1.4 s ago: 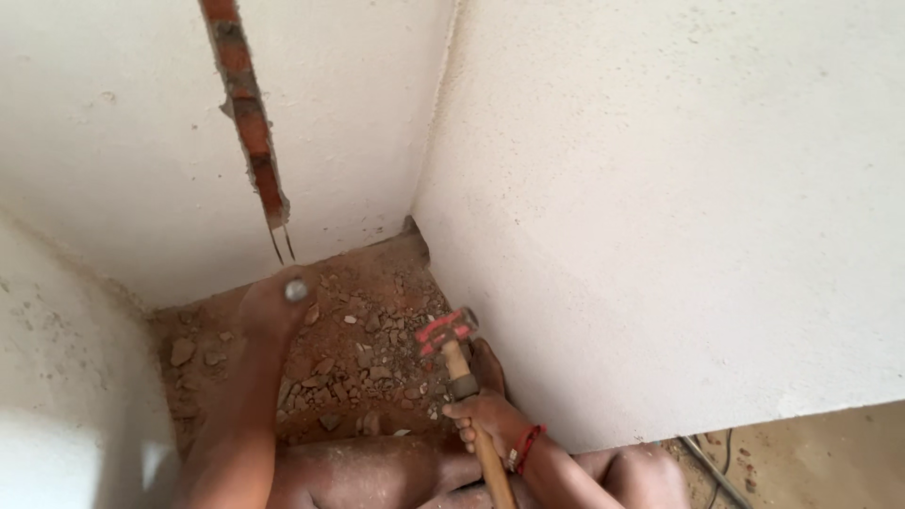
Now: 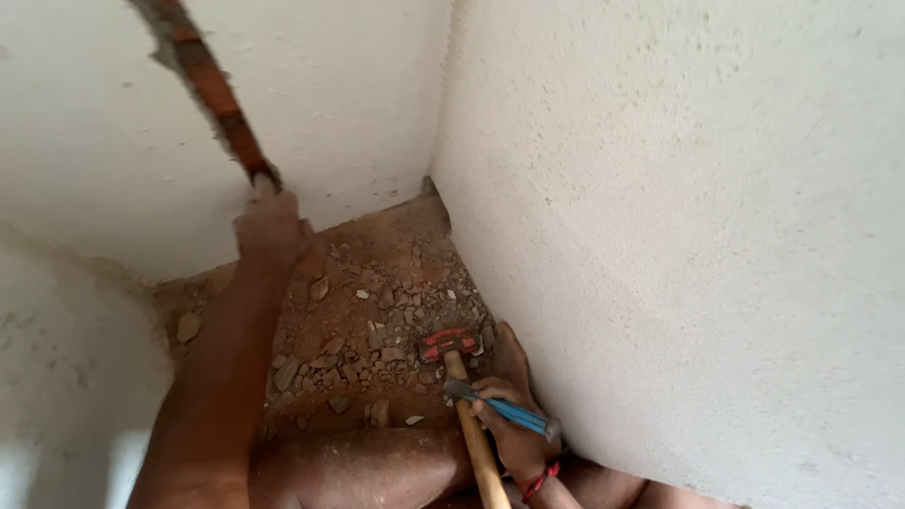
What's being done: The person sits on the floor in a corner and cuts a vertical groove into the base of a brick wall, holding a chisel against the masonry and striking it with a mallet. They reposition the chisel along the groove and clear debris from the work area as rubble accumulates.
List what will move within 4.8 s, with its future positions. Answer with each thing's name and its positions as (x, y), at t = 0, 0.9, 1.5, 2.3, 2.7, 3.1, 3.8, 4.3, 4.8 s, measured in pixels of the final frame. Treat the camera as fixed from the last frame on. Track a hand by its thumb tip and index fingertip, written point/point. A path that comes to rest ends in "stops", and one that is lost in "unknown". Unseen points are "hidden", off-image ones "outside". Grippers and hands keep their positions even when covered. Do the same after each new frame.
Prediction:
blue steel chisel: (502, 409) (493, 408) (491, 407) (493, 403) (490, 412) (485, 416) (441, 469) (420, 466) (383, 440)
left hand: (304, 223)/(283, 210) (297, 225)/(283, 213) (301, 219)/(287, 217) (409, 356)/(413, 345) (392, 433)/(380, 404) (428, 505)/(420, 466) (450, 483)/(441, 455) (440, 485)/(427, 455) (406, 449)/(401, 446)
right hand: (469, 398)/(471, 390) (464, 404)/(473, 376) (457, 400)/(462, 391) (454, 390)/(467, 362) (451, 400)/(454, 389) (448, 406)/(448, 387) (417, 457)/(413, 436) (424, 471)/(412, 441) (424, 463)/(421, 429)

